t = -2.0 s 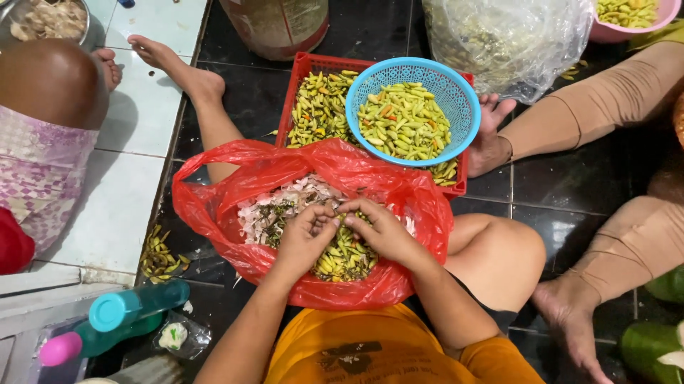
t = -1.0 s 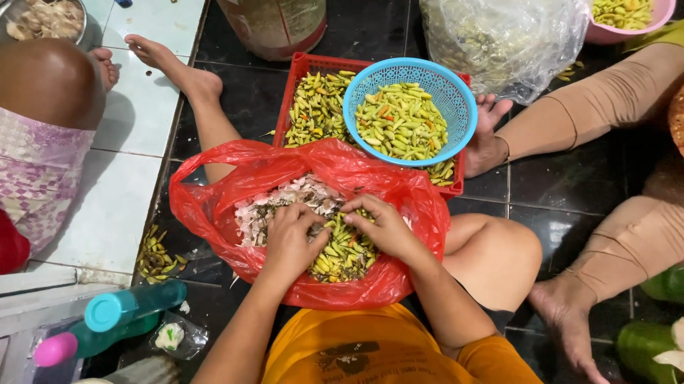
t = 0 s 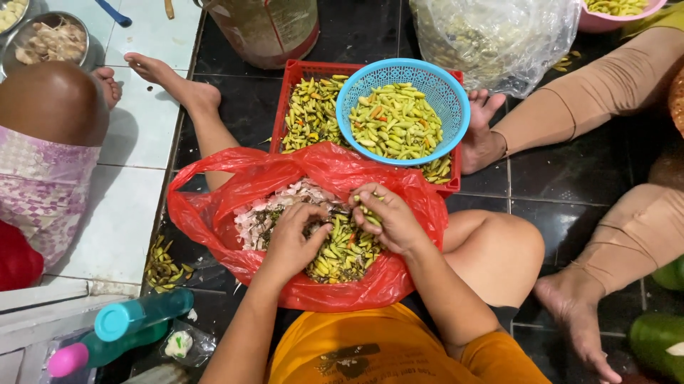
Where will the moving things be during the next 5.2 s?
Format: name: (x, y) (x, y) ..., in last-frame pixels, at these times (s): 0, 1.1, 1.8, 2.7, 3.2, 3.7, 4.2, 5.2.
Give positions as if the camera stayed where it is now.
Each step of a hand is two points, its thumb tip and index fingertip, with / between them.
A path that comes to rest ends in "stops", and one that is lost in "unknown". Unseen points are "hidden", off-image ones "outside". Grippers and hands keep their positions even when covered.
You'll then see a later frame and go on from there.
handful of green chilies: (369, 213) (363, 220) (359, 222) (348, 233) (363, 253) (380, 217) (372, 213) (370, 218)
left hand: (329, 230)/(326, 217) (328, 226)/(330, 231) (331, 229)/(333, 225) (324, 216)/(328, 216) (298, 199)/(300, 197) (342, 236)/(329, 232) (337, 243)/(330, 237) (325, 235)/(333, 225)
right hand: (364, 196)/(358, 195) (359, 199)/(352, 204) (345, 224)/(340, 217) (334, 242)/(330, 233) (345, 270)/(338, 267) (371, 199)/(371, 200) (354, 219)/(354, 208) (366, 197)/(361, 204)

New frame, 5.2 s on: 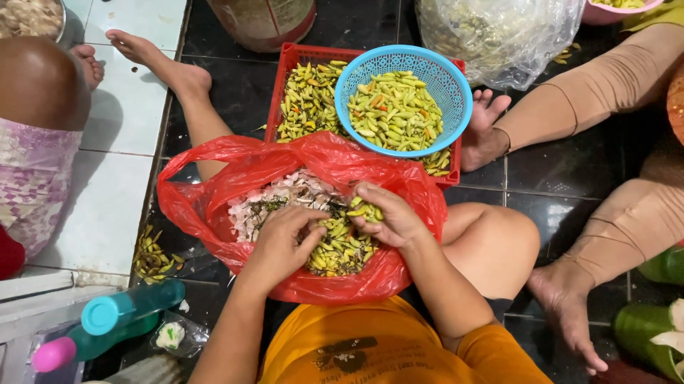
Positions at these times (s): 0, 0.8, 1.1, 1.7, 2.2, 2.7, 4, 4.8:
handful of green chilies: (366, 211) (399, 119) hidden hidden hidden hidden hidden hidden
handful of green and orange chilies: hidden hidden hidden (341, 210) hidden hidden (349, 209) (333, 226)
left hand: (320, 229)/(328, 218) (316, 231)/(315, 228) (318, 210)/(321, 205) (318, 218)/(322, 219) (327, 223)/(323, 222) (332, 229)/(328, 222) (312, 234)/(306, 227) (321, 235)/(331, 238)
right hand: (362, 189)/(357, 197) (401, 81)/(409, 80) (349, 203)/(346, 193) (348, 212)/(341, 206) (364, 197)/(361, 183) (351, 214)/(348, 199) (337, 226)/(332, 213) (338, 216)/(333, 217)

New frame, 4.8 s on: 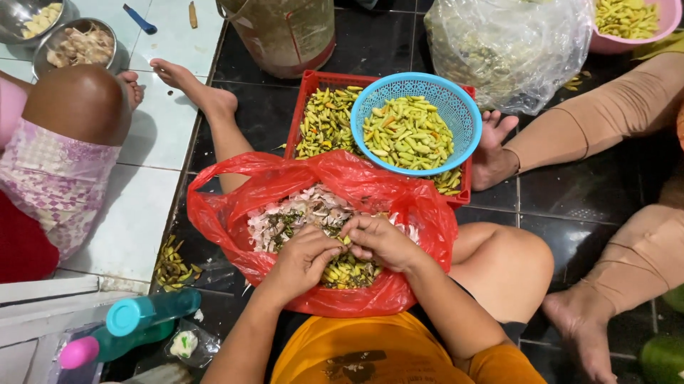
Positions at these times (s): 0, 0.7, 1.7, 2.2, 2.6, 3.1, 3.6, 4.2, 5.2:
handful of green and orange chilies: (346, 241) (374, 226) (387, 211) hidden hidden hidden (357, 241) (355, 250) (348, 243)
left hand: (335, 248)/(344, 252) (328, 248)/(322, 241) (331, 250)/(326, 241) (373, 233)/(394, 216) (369, 262)/(370, 246) (327, 261)/(332, 253) (342, 236)/(336, 215) (343, 237)/(345, 235) (331, 233)/(335, 241)
right hand: (352, 231)/(347, 233) (375, 207)/(370, 215) (390, 198)/(385, 191) (414, 217)/(405, 209) (412, 215)/(405, 207) (390, 241)/(387, 226) (349, 248)/(346, 235) (344, 267)/(346, 254) (340, 249)/(339, 240)

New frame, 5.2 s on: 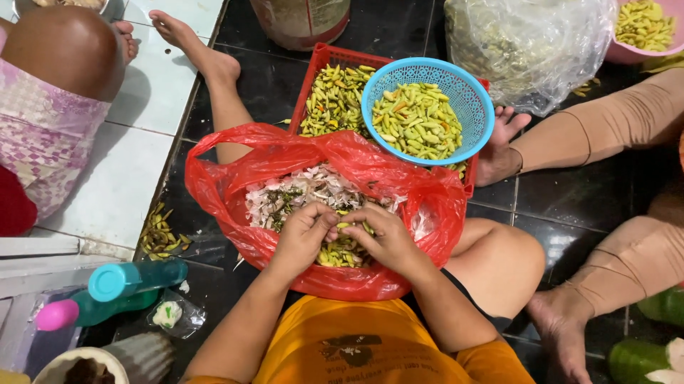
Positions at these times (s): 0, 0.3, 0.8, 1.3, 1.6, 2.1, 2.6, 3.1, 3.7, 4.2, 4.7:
handful of green and orange chilies: (353, 224) (381, 214) (373, 212) (358, 222) (380, 207) (386, 214) (371, 214) (370, 212) (389, 203) (360, 214) (362, 218)
left hand: (335, 213)/(337, 221) (304, 215)/(316, 209) (313, 232)/(319, 220) (336, 221)/(337, 215) (321, 214)/(326, 211) (338, 224)/(336, 214) (347, 228)/(347, 223) (339, 219)/(343, 223) (321, 221)/(319, 214) (335, 221)/(338, 213) (339, 221)/(339, 224)
right hand: (345, 229)/(343, 220) (382, 201)/(376, 198) (362, 212)/(356, 207) (346, 224)/(344, 215) (367, 205)/(364, 197) (379, 197)/(376, 199) (355, 217)/(353, 210) (363, 209)/(357, 201) (395, 184)/(385, 180) (349, 215)/(343, 207) (358, 215)/(350, 211)

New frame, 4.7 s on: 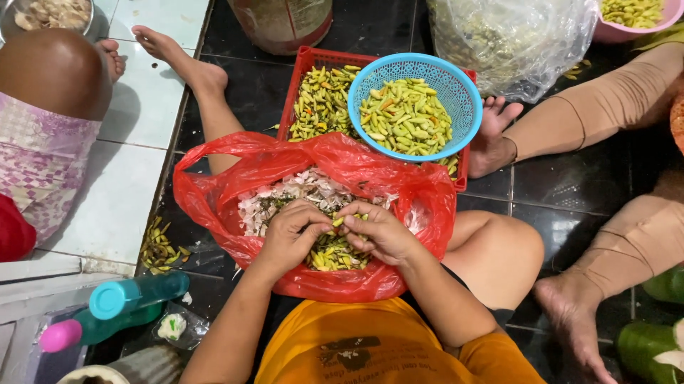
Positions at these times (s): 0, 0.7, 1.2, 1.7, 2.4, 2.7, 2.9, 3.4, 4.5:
handful of green and orange chilies: (354, 220) (382, 214) (358, 216) (357, 228) (369, 215) (351, 221) (354, 219) (373, 215) (378, 211)
left hand: (329, 225)/(329, 228) (330, 219)/(328, 214) (333, 226)/(334, 219) (333, 230)/(337, 232) (315, 232)/(316, 221) (329, 229)/(331, 216) (329, 231)/(332, 230) (336, 232)/(332, 226) (327, 232)/(322, 228)
right hand: (349, 217)/(342, 214) (375, 197)/(370, 191) (348, 219)/(344, 210) (350, 216)/(347, 221) (364, 201)/(360, 198) (342, 224)/(337, 212) (347, 217)/(340, 213) (369, 198)/(368, 199) (380, 187)/(369, 194)

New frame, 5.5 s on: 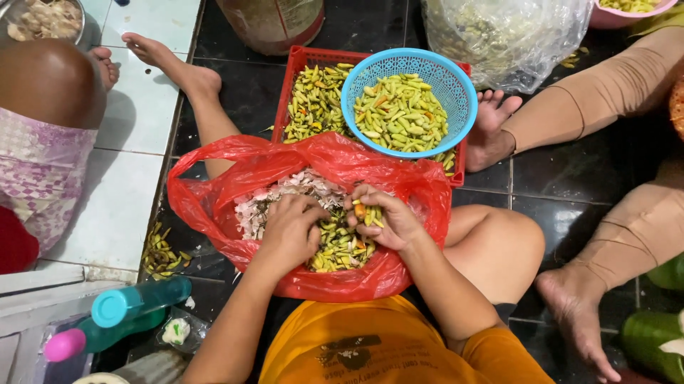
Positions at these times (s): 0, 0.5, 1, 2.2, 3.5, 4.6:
handful of green and orange chilies: (368, 214) (370, 208) (349, 220) (362, 205) (357, 218) (365, 223)
left hand: (314, 229)/(324, 220) (330, 232)/(326, 223) (325, 213)/(323, 213) (318, 210)/(321, 211) (330, 215)/(330, 214) (333, 229)/(335, 230)
right hand: (364, 197)/(357, 194) (357, 212)/(357, 201) (333, 223)/(329, 212) (352, 208)/(350, 202) (335, 225)/(335, 212) (349, 230)/(345, 225)

